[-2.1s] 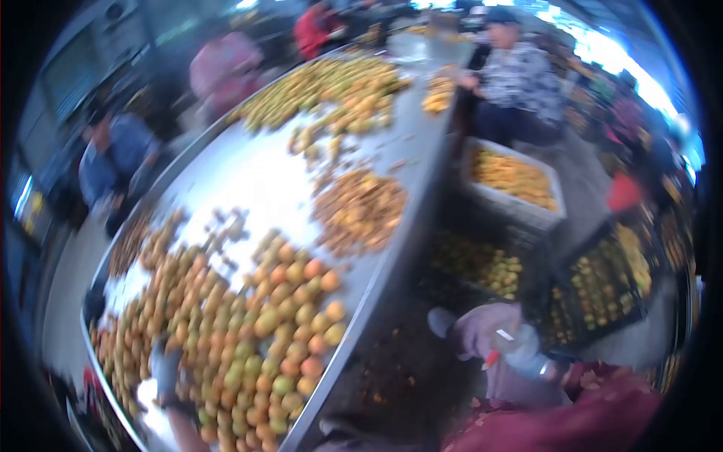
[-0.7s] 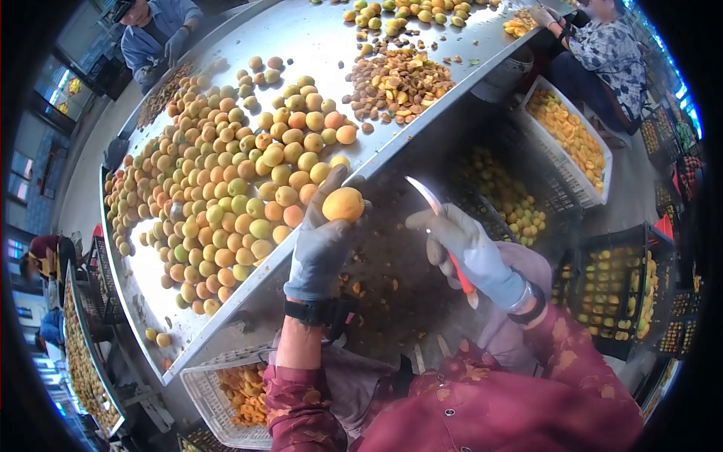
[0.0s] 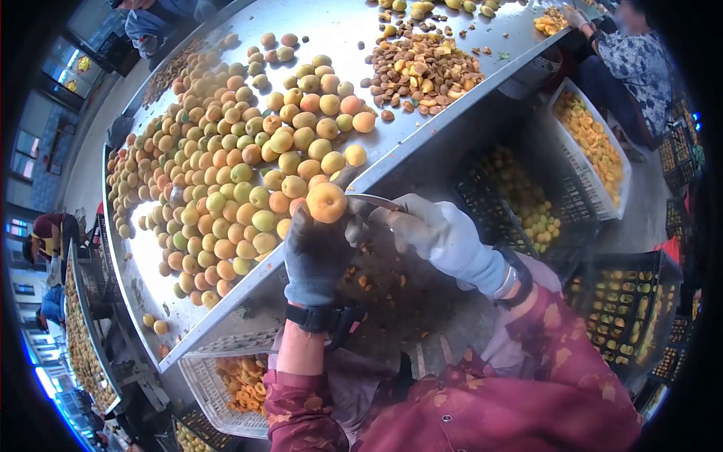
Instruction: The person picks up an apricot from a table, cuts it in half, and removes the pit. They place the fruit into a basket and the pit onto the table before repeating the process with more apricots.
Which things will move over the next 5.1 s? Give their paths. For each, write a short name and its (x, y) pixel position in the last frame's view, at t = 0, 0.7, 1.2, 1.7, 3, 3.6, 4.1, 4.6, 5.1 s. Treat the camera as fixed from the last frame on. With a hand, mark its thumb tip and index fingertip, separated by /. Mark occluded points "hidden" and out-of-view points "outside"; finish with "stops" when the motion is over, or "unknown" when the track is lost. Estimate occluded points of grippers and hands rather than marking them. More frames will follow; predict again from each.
red-handled curved knife: (409, 212) (438, 208) (450, 205) (471, 187) (415, 209) (412, 218) (423, 213) (419, 222) (415, 220)
orange apricot: (327, 202) (346, 217) (347, 206) (374, 218) (381, 219) (383, 222) (374, 220) (346, 198) (355, 202)
left hand: (289, 205)/(335, 185) (323, 216)/(348, 195) (340, 220)/(349, 203) (349, 208)/(383, 198) (366, 211)/(383, 209) (362, 212)/(386, 209) (346, 206)/(381, 203) (330, 200)/(351, 178) (356, 204)/(357, 175)
right hand: (391, 217)/(388, 222) (417, 203)/(397, 196) (444, 189)/(418, 179) (456, 160)/(431, 147) (397, 214)/(389, 187) (397, 216)/(384, 192) (429, 197)/(408, 228) (402, 226)/(403, 231) (401, 227)/(404, 226)

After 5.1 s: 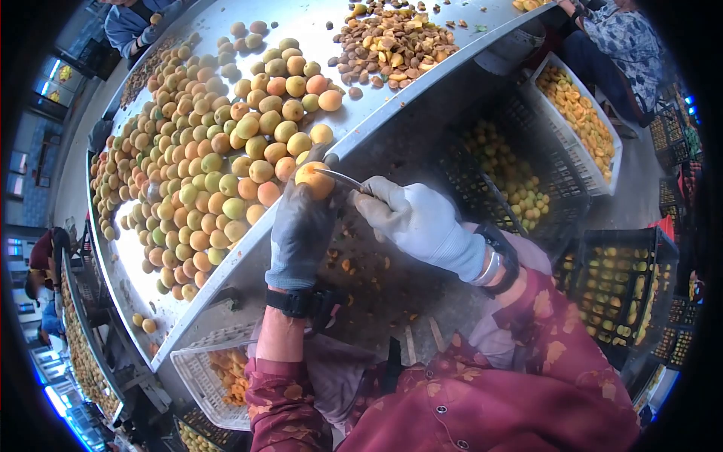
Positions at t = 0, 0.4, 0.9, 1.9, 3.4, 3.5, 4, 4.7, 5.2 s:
red-handled curved knife: (377, 195) (378, 203) (371, 206) (373, 210) (369, 211) (371, 209) (367, 220) (344, 248) (293, 312)
orange apricot: (314, 181) (317, 185) (328, 181) (327, 188) (333, 199) (336, 198) (324, 210) (265, 229) (283, 257)
orange apricot half: hidden hidden hidden hidden hidden hidden (342, 197) (185, 384) hidden
left hand: (312, 182)/(316, 152) (314, 187)/(319, 155) (313, 182)/(338, 162) (339, 191)/(328, 162) (351, 207)/(321, 155) (351, 208)/(321, 153) (333, 225)/(304, 154) (263, 245)/(264, 194) (237, 223)/(297, 211)
right hand: (361, 203)/(368, 203) (365, 213)/(376, 208) (356, 214)/(366, 205) (362, 218)/(372, 207) (365, 217)/(359, 191) (363, 216)/(356, 191) (349, 220)/(329, 192) (230, 399)/(199, 355) (196, 291)/(189, 157)

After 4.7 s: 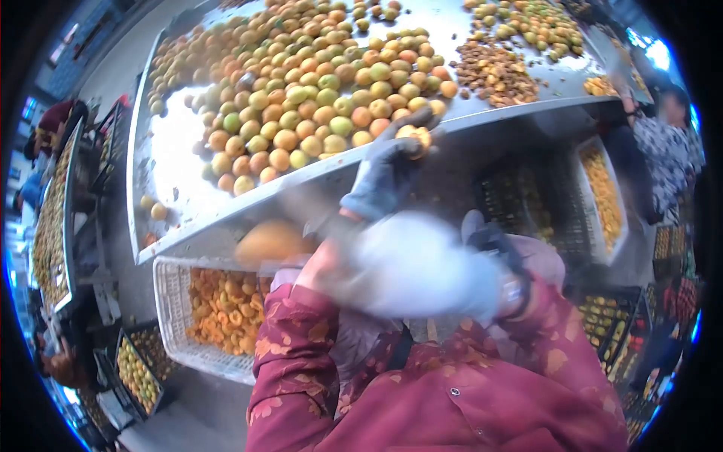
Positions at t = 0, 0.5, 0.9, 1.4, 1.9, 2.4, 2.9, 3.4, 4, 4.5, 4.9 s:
red-handled curved knife: (513, 160) (558, 143) (517, 141) (508, 207) (494, 212) (495, 188) (496, 198) (487, 198) (495, 188) (494, 173) (498, 167)
orange apricot: (415, 140) (426, 166) (431, 174) (420, 174) (411, 164) (417, 156) (416, 159) (413, 157) (418, 157) (420, 158) (428, 156)
left hand: (411, 149)/(424, 116) (408, 120)/(455, 137) (408, 121)/(455, 150) (407, 118)/(447, 144) (389, 117)/(432, 129) (392, 116)/(432, 124) (394, 124)/(427, 125) (389, 115)/(423, 124) (397, 114)/(429, 124) (404, 112)/(440, 125) (415, 123)/(440, 125)
right hand: (340, 273)/(319, 212) (556, 102)/(541, 63) (498, 120)/(491, 92) (478, 196)/(476, 182) (482, 189)/(472, 176) (497, 167)/(469, 163) (472, 182)/(477, 166) (463, 181)/(463, 166) (477, 167)/(470, 156) (493, 154)/(468, 155) (502, 148)/(474, 147)

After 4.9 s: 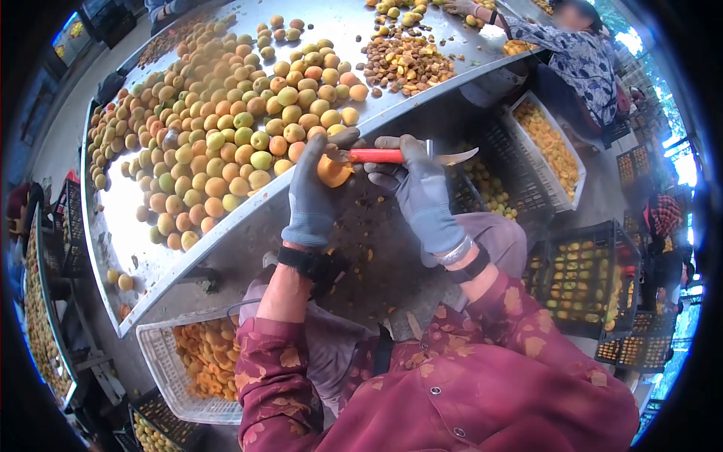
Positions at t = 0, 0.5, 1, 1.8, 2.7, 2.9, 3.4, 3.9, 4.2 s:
red-handled curved knife: (409, 157) (469, 176) (540, 249) (538, 240) (517, 230) (518, 228) (514, 224) (511, 224) (508, 224)
left hand: (312, 143)/(341, 135) (344, 142)/(351, 131) (409, 59)/(402, 41) (207, 331)/(194, 318) (202, 147)/(204, 141) (205, 134)/(207, 129) (135, 168)/(135, 166) (124, 177)/(125, 170) (120, 214)/(121, 208)
right hand: (407, 138)/(381, 145) (473, 165)/(453, 164) (543, 237)/(528, 238) (539, 231)/(525, 228) (517, 219)/(505, 214) (520, 216)/(503, 219) (514, 213)/(500, 220) (509, 215)/(500, 214) (507, 212)/(502, 202)

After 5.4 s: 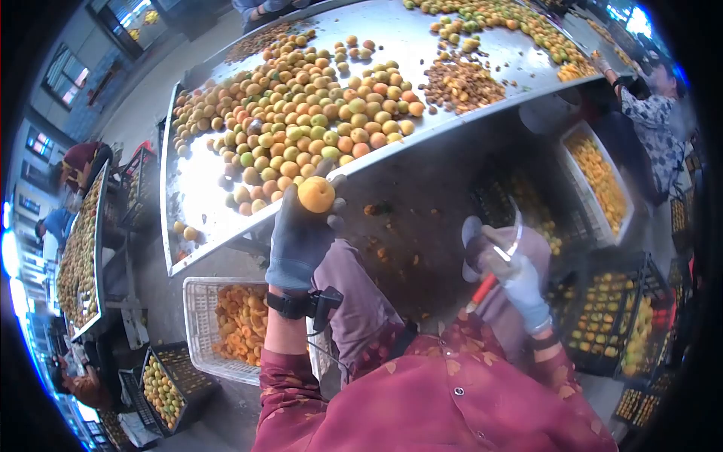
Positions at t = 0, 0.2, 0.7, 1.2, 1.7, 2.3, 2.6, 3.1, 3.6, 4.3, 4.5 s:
red-handled curved knife: (502, 263) (492, 286) (491, 296) (463, 305) (458, 307) (460, 318) (458, 316) (463, 313) (455, 317) (450, 304) (452, 302)
yellow-orange apricot: (316, 194) (351, 221) (393, 269) (402, 289) (416, 301) (420, 310) (419, 308) (406, 304) (417, 305) (417, 294) (419, 291)
left hand: (293, 186)/(324, 169) (317, 216)/(362, 191) (358, 268)/(406, 233) (414, 305)/(407, 254) (427, 317)/(419, 268) (430, 327)/(430, 280) (428, 321)/(429, 280) (418, 321)/(414, 272) (426, 321)/(426, 266) (425, 305)/(423, 262) (427, 299)/(426, 260)
right hand: (490, 257)/(490, 233) (481, 281)/(478, 258) (477, 304)/(475, 292) (458, 319)/(452, 301) (456, 321)/(460, 310) (455, 330)/(464, 323) (453, 329)/(461, 320) (460, 329)/(466, 321) (446, 330)/(455, 323) (447, 319)/(443, 308) (446, 312)/(447, 300)

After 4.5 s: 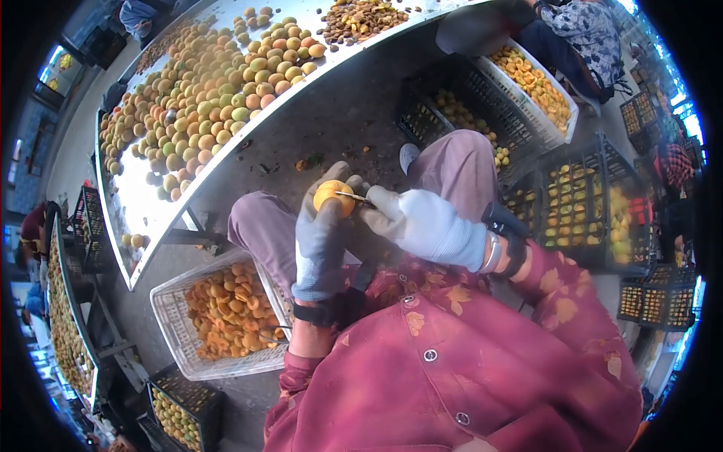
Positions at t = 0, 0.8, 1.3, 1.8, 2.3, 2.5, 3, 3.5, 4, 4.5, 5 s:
red-handled curved knife: (378, 203) (378, 196) (391, 197) (386, 208) (385, 207) (384, 206) (379, 203) (386, 216) (389, 184) (395, 150) (371, 159)
yellow-orange apricot: (334, 198) (342, 192) (323, 190) (325, 192) (343, 190) (344, 190) (349, 183) (348, 198) (367, 211) (336, 212) (328, 235)
left hand: (339, 198)/(336, 167) (348, 188)/(352, 167) (337, 193)/(328, 165) (334, 194)/(335, 167) (326, 183)/(348, 167) (330, 181)/(347, 169) (346, 180)/(359, 181) (351, 199)/(343, 170) (382, 218)/(364, 180) (336, 216)/(330, 188) (294, 216)/(341, 205)
right hand: (375, 216)/(372, 203) (370, 213)/(369, 193) (400, 217)/(385, 205) (379, 219)/(380, 212) (377, 217)/(382, 206) (377, 218)/(383, 207) (381, 219)/(382, 203) (379, 229)/(374, 221) (367, 201)/(371, 191) (365, 155)/(350, 139) (342, 141)/(323, 139)

